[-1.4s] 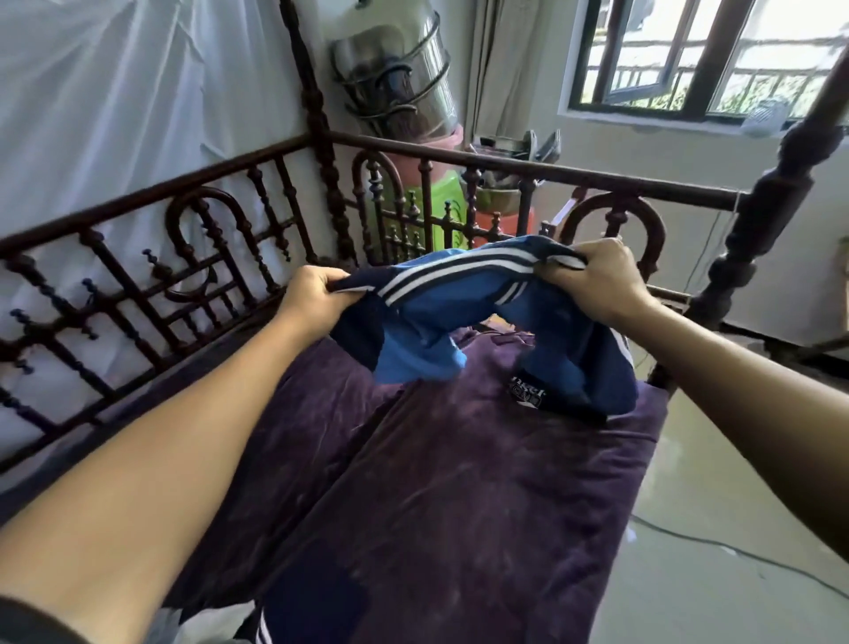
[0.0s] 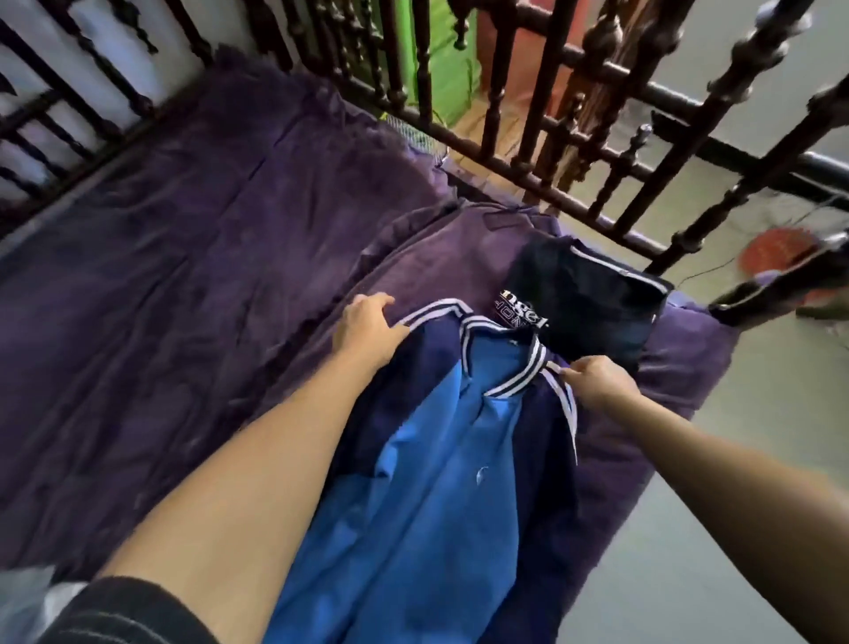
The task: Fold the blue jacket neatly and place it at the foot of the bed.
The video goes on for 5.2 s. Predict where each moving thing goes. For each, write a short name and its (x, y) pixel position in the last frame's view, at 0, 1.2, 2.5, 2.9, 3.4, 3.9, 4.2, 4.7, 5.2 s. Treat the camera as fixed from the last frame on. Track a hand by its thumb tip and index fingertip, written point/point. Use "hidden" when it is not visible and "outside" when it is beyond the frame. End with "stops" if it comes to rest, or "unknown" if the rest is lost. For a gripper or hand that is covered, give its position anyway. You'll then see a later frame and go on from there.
blue track jacket with navy striped sleeves: (431, 485) (364, 514) (384, 500) (396, 521) (378, 552) (389, 564) (386, 561) (403, 551) (436, 554)
left hand: (409, 331)/(391, 306) (210, 560)/(181, 564) (287, 565)/(289, 540) outside outside outside outside outside outside
right hand: (555, 367)/(565, 383) (305, 442)/(285, 428) (472, 344)/(474, 352) (442, 451)/(432, 438) (403, 535)/(391, 511) outside/(429, 642) (503, 592)/(488, 555) (571, 455)/(580, 458) (608, 450)/(613, 446)

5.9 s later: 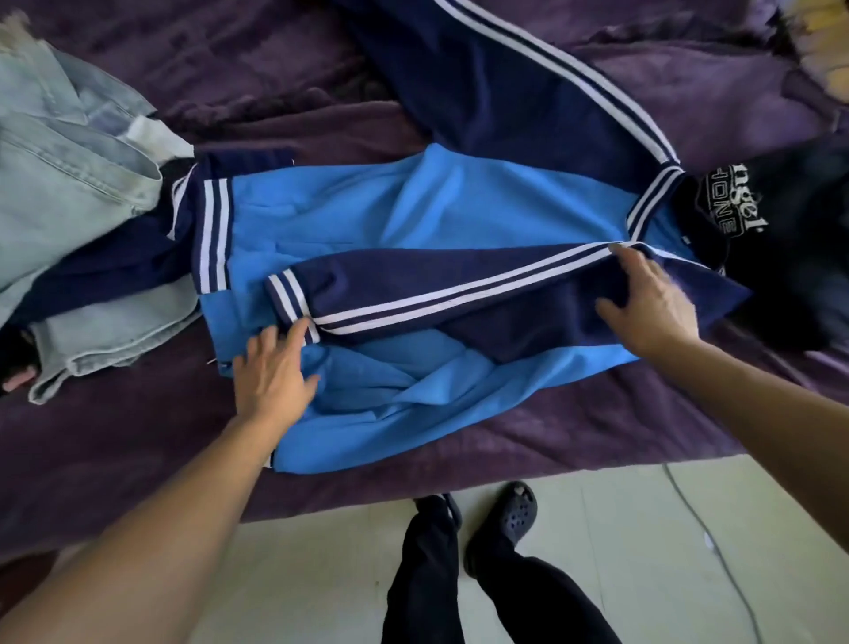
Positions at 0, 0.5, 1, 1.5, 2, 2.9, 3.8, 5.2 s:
blue track jacket with navy striped sleeves: (451, 292) (436, 297) (437, 317) (444, 306) (446, 298) (462, 250) (441, 297) (433, 303)
left hand: (320, 379)/(302, 317) (271, 251)/(273, 269) (294, 401)/(254, 402) (365, 369)/(366, 336) (399, 262)/(395, 250) (419, 152)/(420, 146) (268, 260)/(250, 265) (244, 274)/(230, 303)
right hand: (598, 304)/(613, 250) (518, 353)/(519, 344) (517, 392)/(521, 349) (519, 328)/(523, 317) (549, 132)/(561, 104) (552, 203)/(522, 164) (490, 257)/(487, 249) (356, 321)/(348, 281)

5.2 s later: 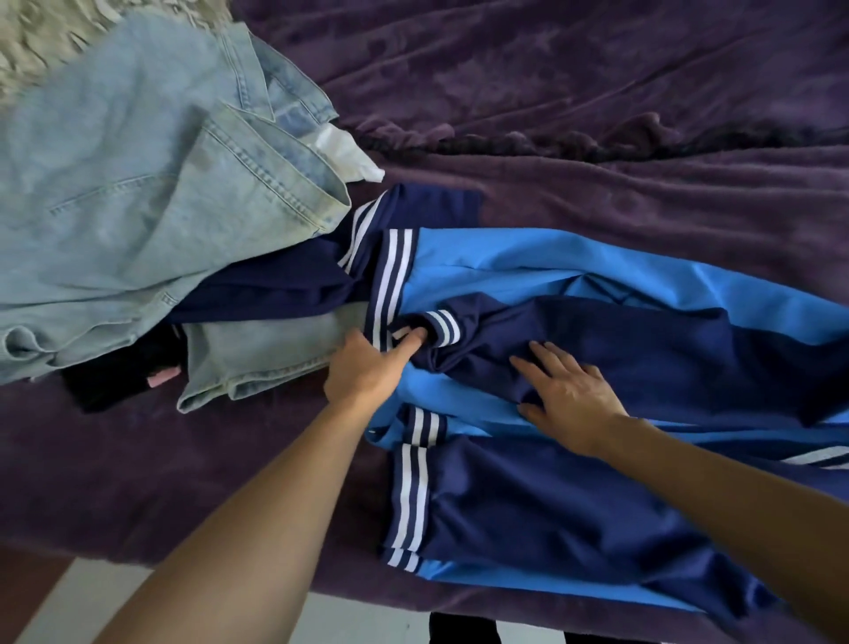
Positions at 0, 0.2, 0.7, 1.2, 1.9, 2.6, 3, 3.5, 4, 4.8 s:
blue track jacket with navy striped sleeves: (637, 418) (644, 431) (642, 432) (837, 487) outside outside outside outside outside outside
left hand: (421, 327)/(377, 340) (425, 362)/(390, 373) (425, 308)/(433, 236) (462, 331)/(469, 312) (458, 464)/(435, 418) (495, 472)/(477, 454) (571, 484)/(576, 411) (552, 468)/(542, 406) (519, 487)/(544, 441) (272, 436)/(293, 418)
right hand: (517, 399)/(513, 347) (509, 406)/(511, 353) (652, 313)/(685, 247) (810, 398)/(819, 375) (649, 530)/(641, 475) (710, 541)/(718, 482) outside outside (741, 477)/(762, 443) (417, 553)/(425, 467)

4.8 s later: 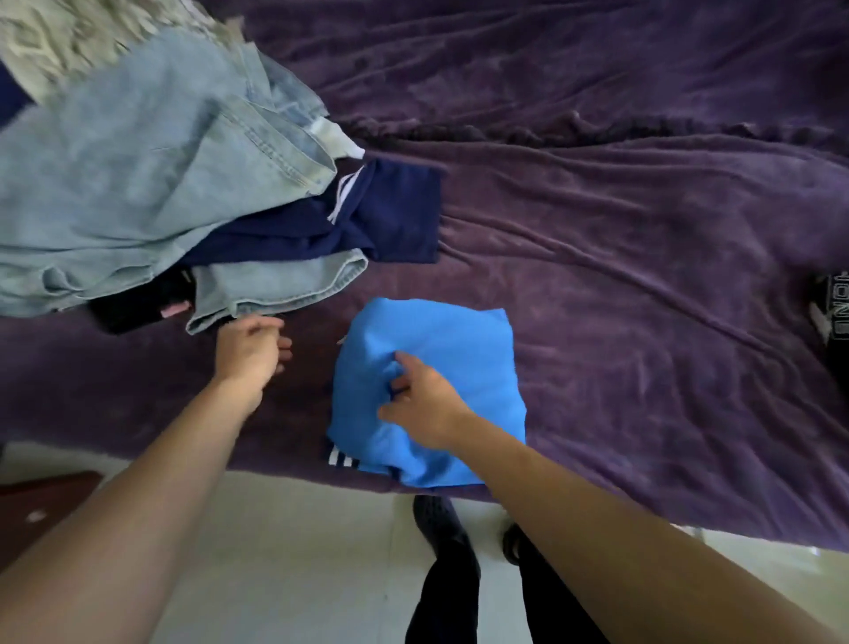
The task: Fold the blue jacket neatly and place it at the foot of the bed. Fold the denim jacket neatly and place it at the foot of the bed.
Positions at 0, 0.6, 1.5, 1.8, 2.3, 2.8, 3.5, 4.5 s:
blue track jacket with navy striped sleeves: (431, 389) (428, 383) (831, 232) outside outside outside outside outside
left hand: (270, 332)/(287, 324) (378, 338)/(338, 321) (716, 182)/(689, 179) outside outside outside (426, 460)/(418, 436) outside
right hand: (383, 413)/(392, 359) (466, 373)/(504, 341) outside outside outside outside (653, 373)/(644, 356) (142, 252)/(157, 252)

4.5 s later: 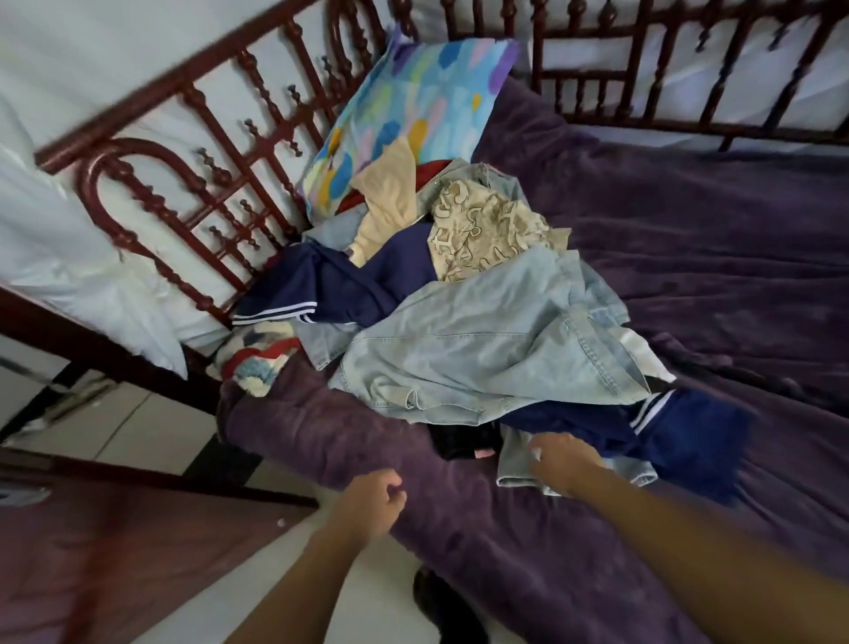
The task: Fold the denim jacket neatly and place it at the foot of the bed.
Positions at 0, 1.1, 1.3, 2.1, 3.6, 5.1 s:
light denim sleeveless jacket: (491, 339) (472, 320) (486, 308) (675, 274) outside outside
left hand: (403, 492)/(399, 483) (371, 349)/(379, 341) (413, 298)/(419, 298) (565, 152)/(563, 148) outside (669, 610)/(631, 573)
right hand: (533, 454)/(530, 446) (422, 354)/(413, 355) (470, 306)/(471, 318) (803, 63)/(824, 65) outside outside

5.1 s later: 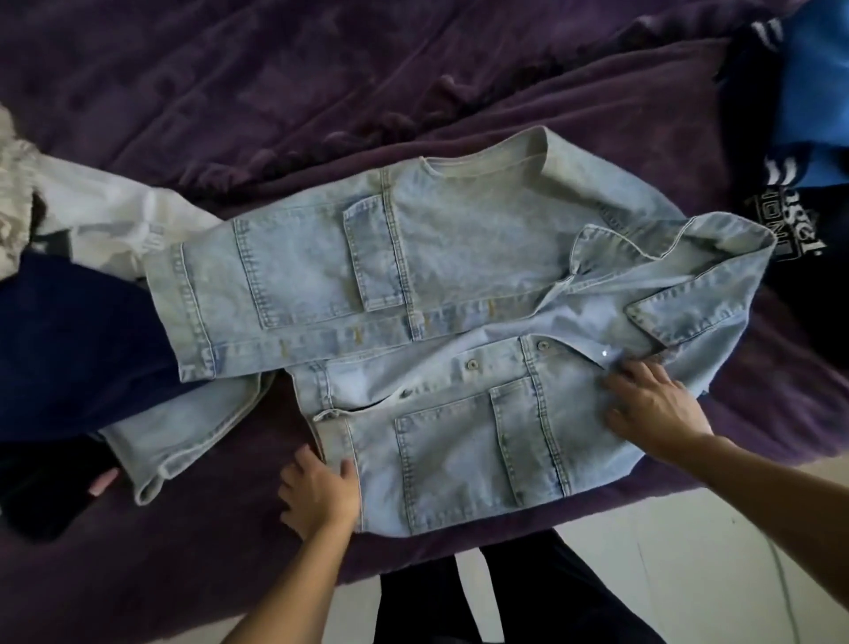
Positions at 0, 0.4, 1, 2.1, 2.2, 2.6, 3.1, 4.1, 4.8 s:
light denim sleeveless jacket: (464, 332) (448, 352) (434, 400) (494, 374) (492, 377) (492, 391) (480, 386) (490, 336) (496, 360)
left hand: (351, 460)/(313, 455) (326, 496)/(318, 521) (372, 536)/(369, 513) (526, 445)/(531, 456) (532, 446)/(535, 460) (593, 523)/(538, 458) (537, 541)/(543, 490) (512, 345)/(516, 351) (397, 395)/(400, 390)
right hand: (611, 423)/(609, 391) (532, 465)/(535, 425) (636, 456)/(631, 426) (640, 443)/(666, 415) (617, 421)/(653, 396) (768, 453)/(770, 436) (777, 497)/(740, 457) (632, 134)/(621, 117) (676, 319)/(668, 291)

